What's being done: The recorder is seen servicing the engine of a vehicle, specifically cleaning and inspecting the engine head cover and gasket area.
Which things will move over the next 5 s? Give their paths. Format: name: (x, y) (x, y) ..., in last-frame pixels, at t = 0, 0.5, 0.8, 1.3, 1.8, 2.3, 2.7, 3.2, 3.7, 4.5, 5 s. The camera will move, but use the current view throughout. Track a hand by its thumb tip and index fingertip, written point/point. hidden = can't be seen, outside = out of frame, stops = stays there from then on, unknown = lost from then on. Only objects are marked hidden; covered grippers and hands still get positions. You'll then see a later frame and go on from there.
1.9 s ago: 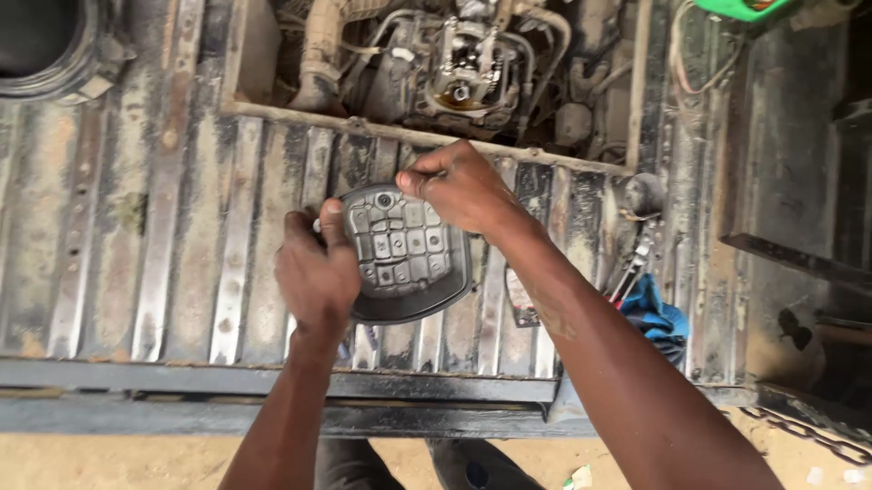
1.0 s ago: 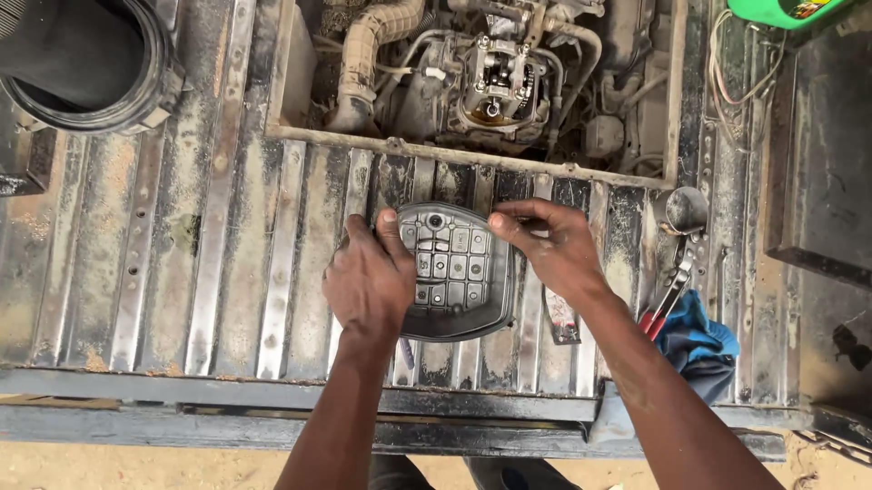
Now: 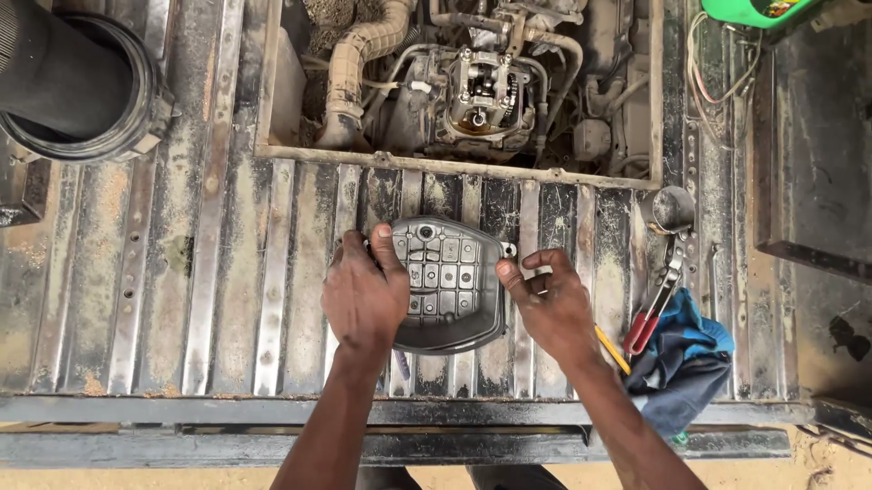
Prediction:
black rubber gasket: (441, 284) (440, 283) (439, 280) (439, 284) (440, 276) (443, 278) (443, 282) (436, 283) (425, 275) (425, 279) (434, 275)
left hand: (381, 223)/(370, 243) (382, 222)/(370, 243) (382, 220)/(367, 240) (379, 219)/(367, 237) (382, 218)/(367, 234) (385, 217)/(368, 236) (385, 222)/(373, 242) (398, 347)/(365, 346) (402, 348)/(358, 347) (402, 349)/(363, 333) (386, 346)/(361, 318)
right hand: (498, 271)/(523, 274) (494, 309)/(512, 307) (494, 311)/(499, 286) (479, 344)/(482, 319) (487, 341)/(481, 332) (468, 346)/(486, 344) (465, 349)/(465, 328) (459, 352)/(464, 343) (444, 344)/(453, 335) (435, 358)/(450, 326) (412, 353)/(404, 339)

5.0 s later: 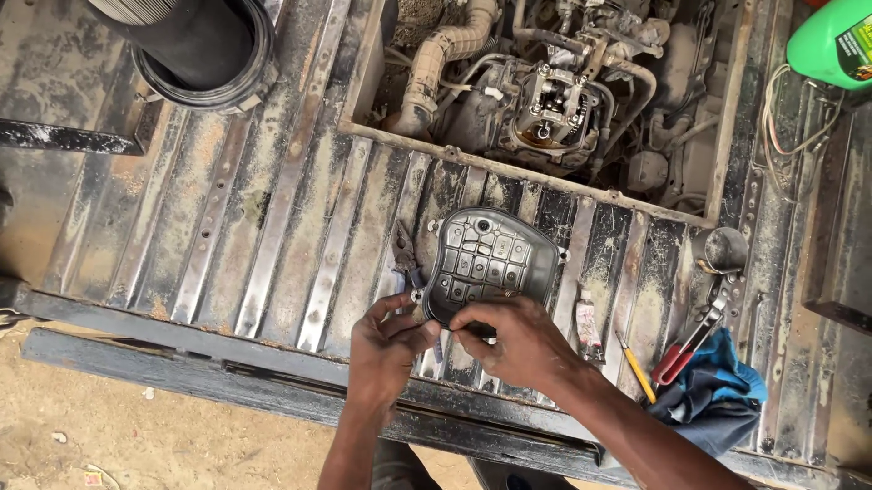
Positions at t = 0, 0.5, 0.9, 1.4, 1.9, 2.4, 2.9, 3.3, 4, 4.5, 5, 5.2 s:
left hand: (437, 331)/(415, 301) (434, 325)/(411, 311) (432, 321)/(405, 301) (425, 327)/(430, 308) (420, 303)/(401, 297) (419, 313)/(411, 283) (420, 310)/(415, 283) (427, 318)/(419, 290) (433, 299)/(429, 292) (426, 293)/(428, 290) stops
right hand: (461, 341)/(453, 327) (460, 340)/(458, 329) (460, 340)/(457, 330) (460, 338)/(458, 330) (458, 338)/(456, 333) (450, 339)/(456, 335) (445, 335)/(444, 325) (442, 337)/(443, 324) (437, 281)/(444, 276) (441, 280)/(447, 280) (439, 275)/(451, 274) (436, 273)/(450, 258)

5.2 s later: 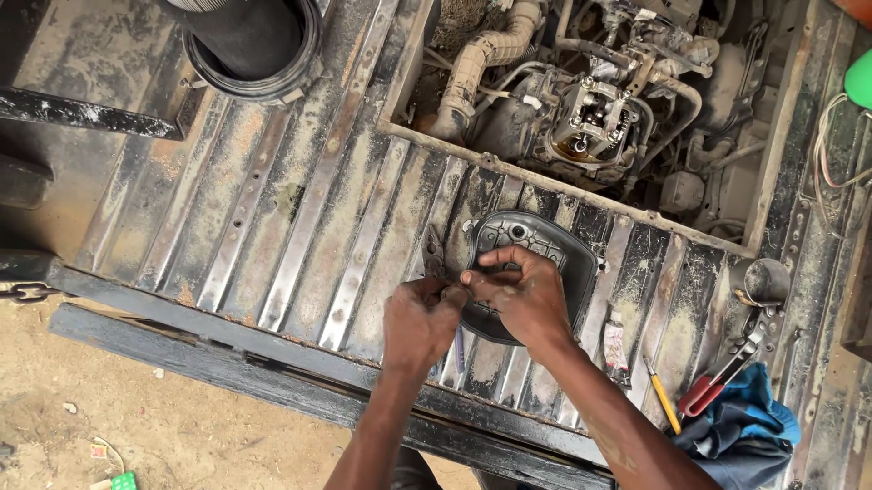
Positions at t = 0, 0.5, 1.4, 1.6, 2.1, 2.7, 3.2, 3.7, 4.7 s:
left hand: (458, 290)/(453, 294) (460, 293)/(452, 292) (474, 258)/(474, 239) (487, 240)/(473, 243) (482, 245)/(479, 243) (471, 237)/(472, 239) (468, 241)/(471, 229) (489, 218)/(469, 216) (484, 165)/(469, 224)
right hand: (468, 278)/(483, 263) (475, 264)/(480, 264) (484, 272)/(483, 272) (494, 267)/(488, 276) (495, 278)/(488, 280) (476, 269)/(474, 269) (503, 219)/(497, 207) (499, 212)/(498, 203) (515, 199)/(508, 182)

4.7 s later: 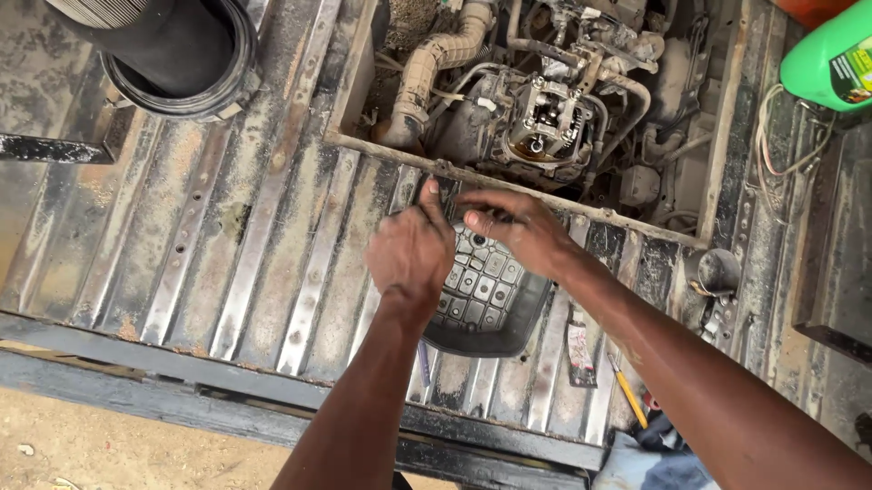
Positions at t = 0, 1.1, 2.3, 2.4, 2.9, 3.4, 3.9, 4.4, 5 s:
black rubber gasket: (485, 290) (486, 302) (481, 304) (481, 304) (479, 307) (488, 305) stops
left hand: (434, 191)/(424, 250) (456, 198)/(434, 256) (475, 270)/(445, 203) (477, 327)/(460, 222) (426, 364)/(470, 244) (422, 337)/(477, 231) (419, 302)/(405, 289) (416, 300)/(405, 306) (451, 355)/(412, 296)
right hand: (468, 223)/(462, 203) (503, 216)/(509, 232) (470, 293)/(521, 214) (460, 341)/(512, 235) (460, 389)/(515, 260) (458, 374)/(523, 253) (500, 364)/(564, 260) (500, 373)/(562, 274) (548, 298)/(563, 272)

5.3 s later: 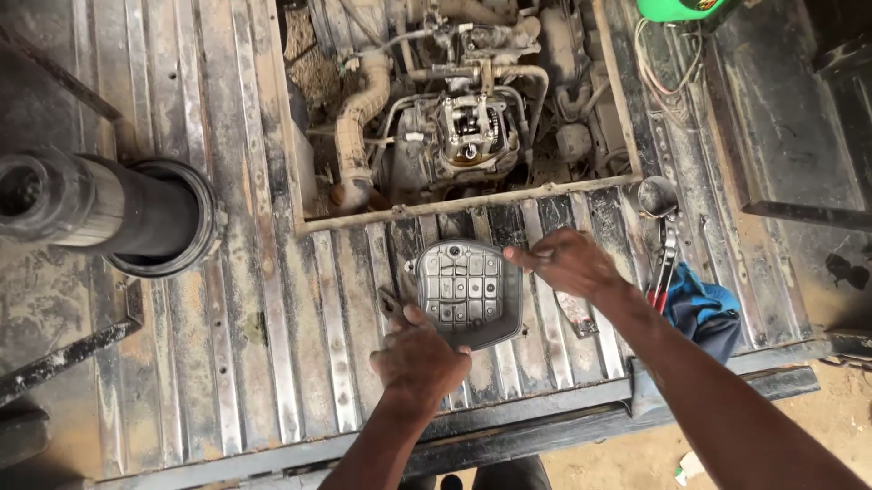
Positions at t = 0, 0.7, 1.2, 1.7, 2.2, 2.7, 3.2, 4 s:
blue and navy rag: (703, 310) (703, 310) (719, 349) (691, 406) (677, 338) (659, 486) (398, 440) (260, 426)
small crumpled sealant tube: (576, 312) (576, 312) (576, 312) (576, 312) (576, 312) (576, 312) (576, 312) (596, 337)
black rubber gasket: (469, 295) (475, 306) (485, 312) stops
left hand: (466, 357)/(404, 312) (474, 356)/(407, 310) (540, 379)/(488, 341) (661, 371)/(657, 374) (694, 349)/(661, 314) (620, 416)/(636, 414) (419, 418)/(388, 433) (548, 386)/(544, 354)
right hand: (511, 259)/(529, 275) (478, 244)/(489, 248) (723, 338)/(765, 312) (769, 354)/(743, 334) (653, 333)/(617, 313) (722, 404)/(668, 450) (640, 373)/(637, 360) (605, 349)/(598, 335)

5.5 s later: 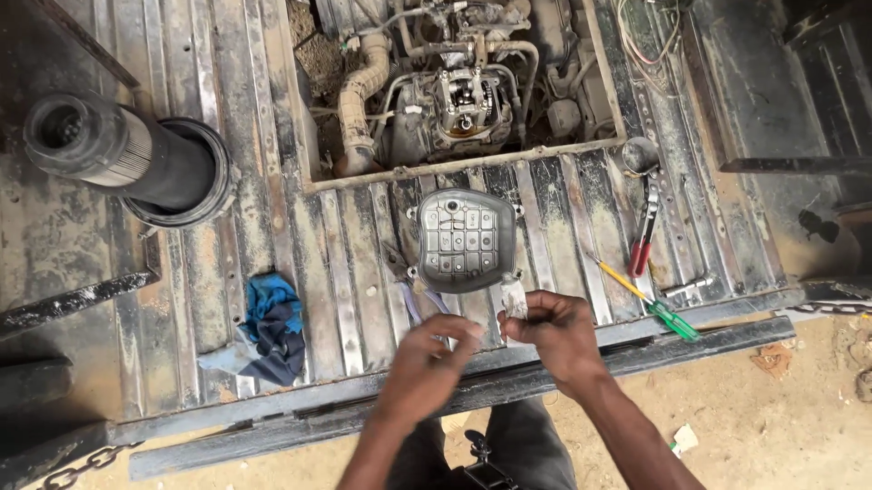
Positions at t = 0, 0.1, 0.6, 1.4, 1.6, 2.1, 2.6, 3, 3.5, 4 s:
small crumpled sealant tube: (514, 301) (507, 318) (490, 318) (493, 312) (481, 311) (490, 319) (489, 324) (490, 341) (485, 362) (487, 372)
left hand: (470, 335)/(469, 331) (500, 337)/(490, 332) (485, 329)/(486, 341) (497, 331)/(501, 313) (466, 340)/(480, 324) (467, 356)/(484, 352) (455, 361)/(462, 353) (461, 374)/(461, 381) (476, 388)/(465, 400) (493, 401)/(491, 414)
right hand: (508, 331)/(509, 321) (503, 336)/(507, 330) (493, 354)/(496, 344) (491, 339)/(496, 345) (513, 338)/(512, 322) (496, 342)/(488, 308) (494, 344)/(487, 316) (497, 365)/(489, 340) (490, 392)/(483, 368) (505, 392)/(495, 364)

